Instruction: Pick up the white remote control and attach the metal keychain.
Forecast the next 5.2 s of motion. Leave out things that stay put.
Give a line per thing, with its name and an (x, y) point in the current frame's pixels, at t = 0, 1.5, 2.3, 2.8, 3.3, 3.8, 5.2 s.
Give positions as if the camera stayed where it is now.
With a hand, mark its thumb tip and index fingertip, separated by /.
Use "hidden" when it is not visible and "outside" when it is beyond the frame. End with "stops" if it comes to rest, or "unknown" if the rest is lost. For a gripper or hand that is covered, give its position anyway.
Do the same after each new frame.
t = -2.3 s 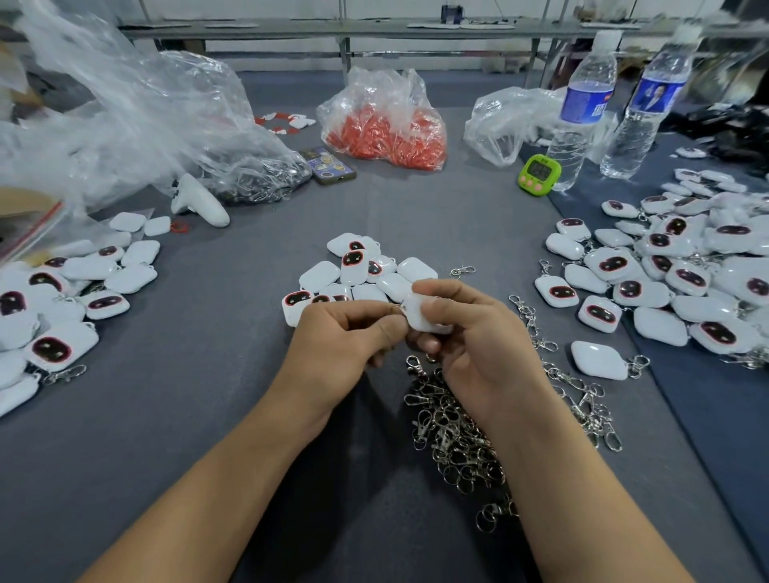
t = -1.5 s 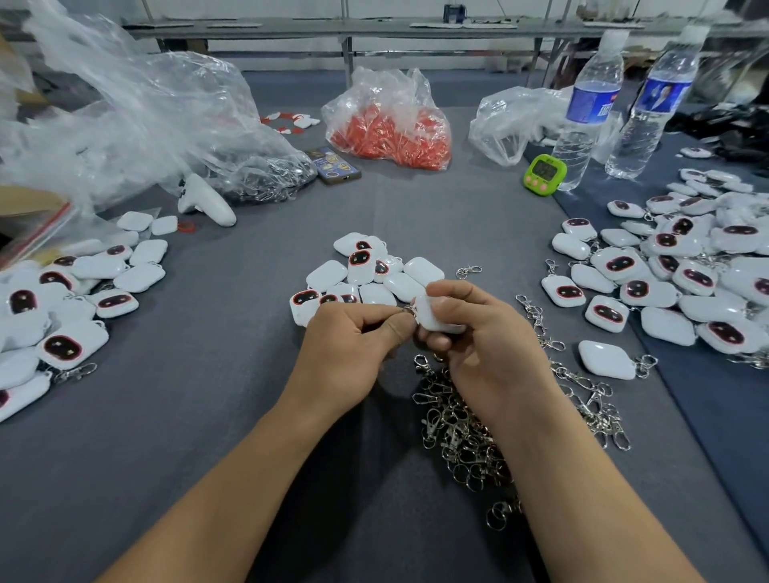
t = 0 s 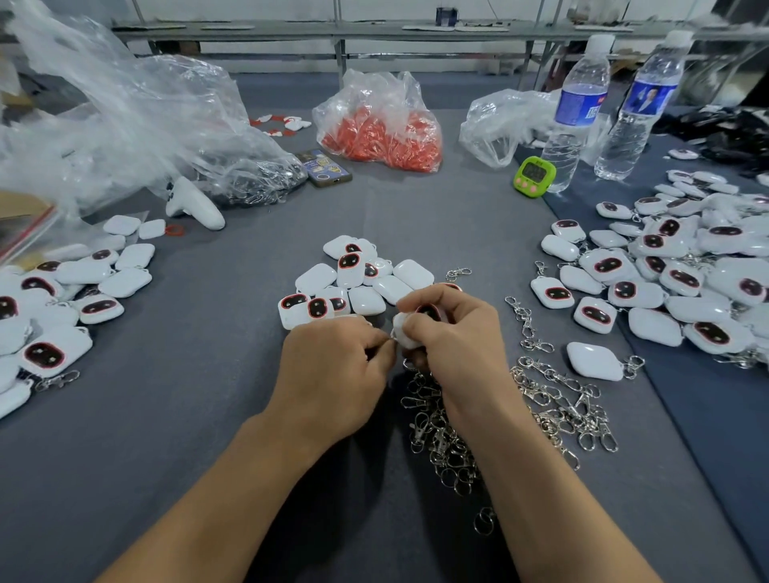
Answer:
white remote control fob: (415, 326) (431, 314) (411, 303) (409, 297) (667, 292) stops
white remote control fob: hidden hidden hidden hidden (427, 324) (424, 325) (446, 312)
metal keychain clasp: (392, 339) (405, 333) (398, 320) (436, 331) hidden hidden hidden
metal keychain clasp: hidden hidden hidden hidden hidden (417, 362) (401, 319)
left hand: (397, 337)/(386, 360) (411, 333)/(407, 323) (396, 326)/(402, 316) (396, 315)/(393, 294) (385, 321)/(395, 309) (421, 367)/(428, 351) (389, 321)/(403, 302)
right hand: (403, 329)/(396, 314) (416, 320)/(406, 294) (419, 308)/(416, 291) (413, 309)/(393, 302) (504, 263)/(509, 249) (432, 323)/(425, 320) (406, 321)/(400, 309)

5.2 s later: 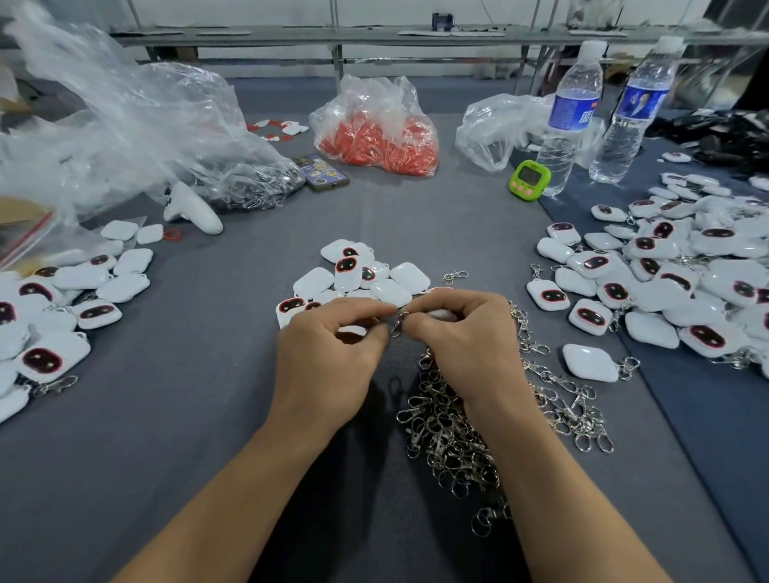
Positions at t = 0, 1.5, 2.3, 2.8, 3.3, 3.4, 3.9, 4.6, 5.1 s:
white remote control fob: (442, 315) (436, 321) (439, 321) (437, 324) (436, 319) (431, 320) (431, 308) (409, 330) (406, 335)
metal keychain clasp: (398, 322) (397, 332) (397, 334) (395, 341) (387, 335) (363, 339) (383, 361) (388, 349) (385, 345)
left hand: (387, 324)/(400, 305) (393, 328)/(400, 321) (389, 332)/(393, 325) (390, 344)/(395, 344) (382, 327)/(388, 324) (361, 317)/(364, 302) (400, 370)/(391, 370) (388, 352)/(390, 349) (391, 347)/(379, 356)
right hand: (403, 324)/(397, 312) (403, 327)/(398, 326) (408, 326)/(401, 327) (406, 334)/(395, 334) (392, 329)/(392, 319) (394, 336)/(398, 313) (408, 314)/(407, 287) (418, 323)/(403, 305) (412, 332)/(395, 312)

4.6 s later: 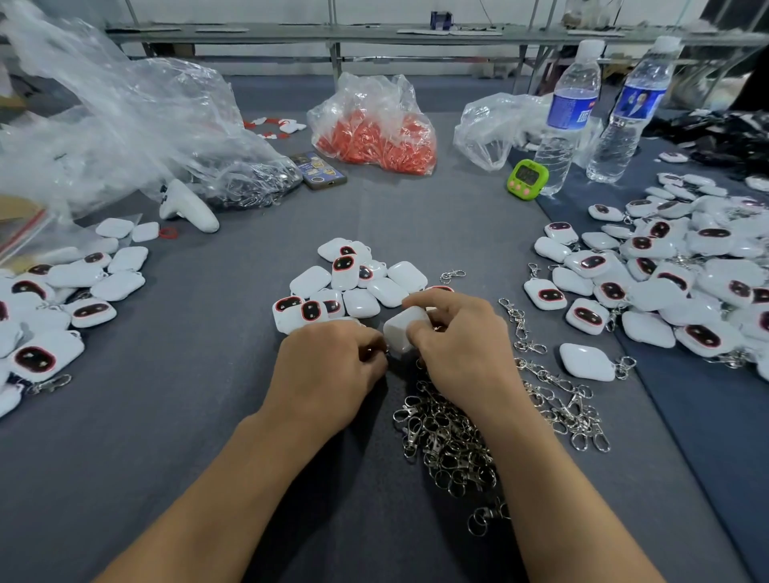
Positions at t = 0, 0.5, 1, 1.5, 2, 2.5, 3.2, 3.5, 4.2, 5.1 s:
white remote control fob: (406, 329) (405, 333) (412, 332) (421, 325) (417, 332) (426, 317) (423, 311) (407, 314) (423, 310) (405, 322)
metal keychain clasp: (384, 349) (382, 344) (379, 340) (390, 329) (383, 345) (401, 337) (401, 346) (384, 336) (394, 318) (398, 320)
left hand: (385, 351)/(387, 348) (388, 346)/(375, 355) (376, 342)/(367, 353) (392, 335)/(395, 318) (389, 345)/(383, 350) (391, 320)/(398, 332) (397, 325)/(408, 323) (385, 334)/(385, 341) (395, 316)/(409, 324) (382, 346)/(371, 363)
right hand: (415, 322)/(400, 304) (409, 331)/(391, 311) (413, 329)/(401, 326) (425, 326)/(412, 314) (416, 330)/(402, 323) (424, 321)/(406, 306) (423, 312)/(409, 298) (411, 313)/(396, 296) (424, 311)/(410, 296) (398, 313)/(387, 310)

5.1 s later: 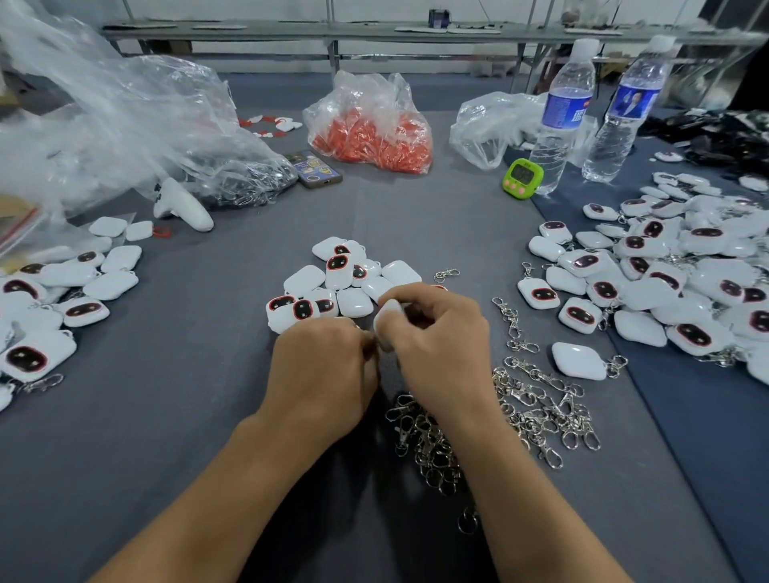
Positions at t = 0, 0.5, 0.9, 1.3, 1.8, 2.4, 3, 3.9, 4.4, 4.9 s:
white remote control fob: (388, 322) (416, 310) (394, 316) (417, 311) (575, 284) stops
white remote control fob: (433, 294) (433, 294) (433, 294) (433, 294) (433, 294) (429, 315) (427, 295) (432, 311) (425, 319) (431, 312)
metal keychain clasp: hidden hidden hidden hidden hidden (421, 373) (409, 345) (395, 342) (390, 339) (394, 333)
left hand: (375, 345)/(364, 362) (393, 319)/(404, 326) (381, 335)/(378, 348) (394, 340)/(393, 328) (397, 347)/(403, 341) (428, 381)/(432, 369) (411, 352)/(417, 346) (396, 324)/(389, 330) (379, 329)/(384, 319) (390, 325)/(394, 309)
right hand: (390, 312)/(380, 309) (421, 307)/(406, 292) (402, 304)/(390, 297) (425, 304)/(413, 295) (534, 259)/(487, 263) (428, 332)/(408, 303) (418, 311)/(411, 285) (393, 318)/(387, 319) (384, 331)/(384, 324) (391, 317)/(388, 311)

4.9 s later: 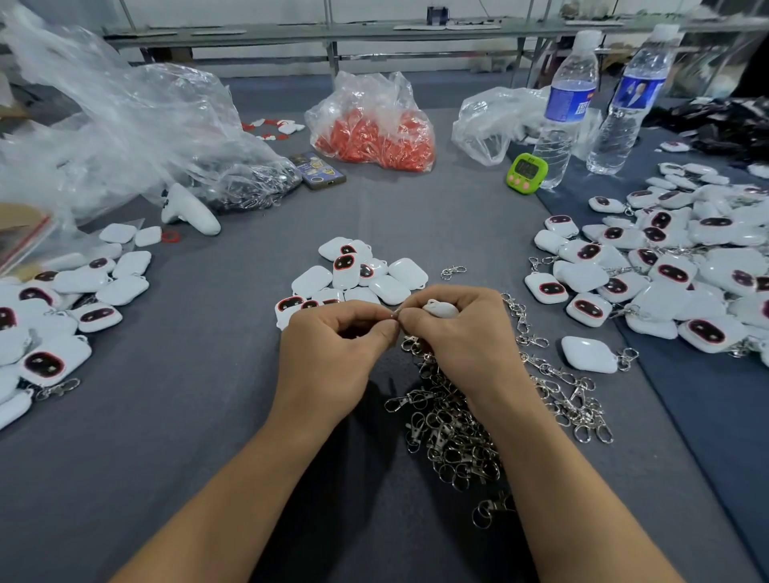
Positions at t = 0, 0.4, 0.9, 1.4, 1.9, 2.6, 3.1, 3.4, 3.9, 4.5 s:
white remote control fob: (440, 309) (436, 316) (444, 309) (442, 314) (441, 314) (438, 305) (471, 298) (423, 324) (415, 327) (413, 334)
metal keychain clasp: (402, 331) (398, 337) (405, 336) (406, 338) (398, 335) (366, 343) (395, 354) stops
left hand: (399, 323)/(402, 307) (388, 321)/(399, 312) (397, 326)/(407, 314) (400, 334)/(408, 327) (391, 341)/(401, 346) (366, 322)/(368, 318) (401, 360)/(402, 354) (397, 356)/(397, 354) (394, 357)/(400, 348) (397, 357)/(405, 349)
right hand: (399, 315)/(397, 309) (401, 325)/(396, 324) (407, 320)/(400, 318) (408, 330)/(401, 328) (404, 326)/(397, 326) (413, 337)/(394, 301) (451, 315)/(458, 286) (406, 329)/(410, 303) (418, 329)/(405, 316) (417, 334)/(405, 323)

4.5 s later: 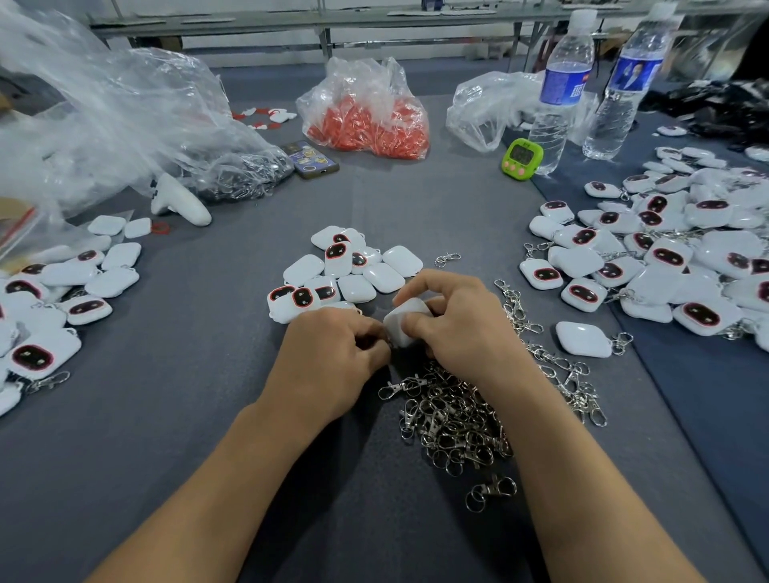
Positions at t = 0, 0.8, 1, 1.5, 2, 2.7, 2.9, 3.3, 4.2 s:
white remote control fob: (406, 321) (416, 310) (416, 307) (413, 297) (402, 303) (407, 292) (407, 293) (405, 299) (412, 292)
metal keychain clasp: (388, 341) (394, 322) (394, 321) (404, 333) (380, 325) (377, 299) (376, 320) (381, 315) (386, 306)
left hand: (391, 344)/(399, 337) (393, 321)/(397, 313) (393, 322)/(396, 323) (400, 316)/(408, 316) (381, 319)/(379, 339) (387, 310)/(389, 295) (382, 303)/(392, 297) (385, 313)/(390, 317) (391, 310)/(401, 299)
right hand: (411, 322)/(399, 310) (419, 307)/(410, 297) (418, 304)/(409, 293) (412, 294)/(407, 281) (404, 299)/(396, 285) (404, 286)/(401, 277) (407, 287)/(403, 276) (405, 289)/(398, 281) (412, 284)/(402, 275)

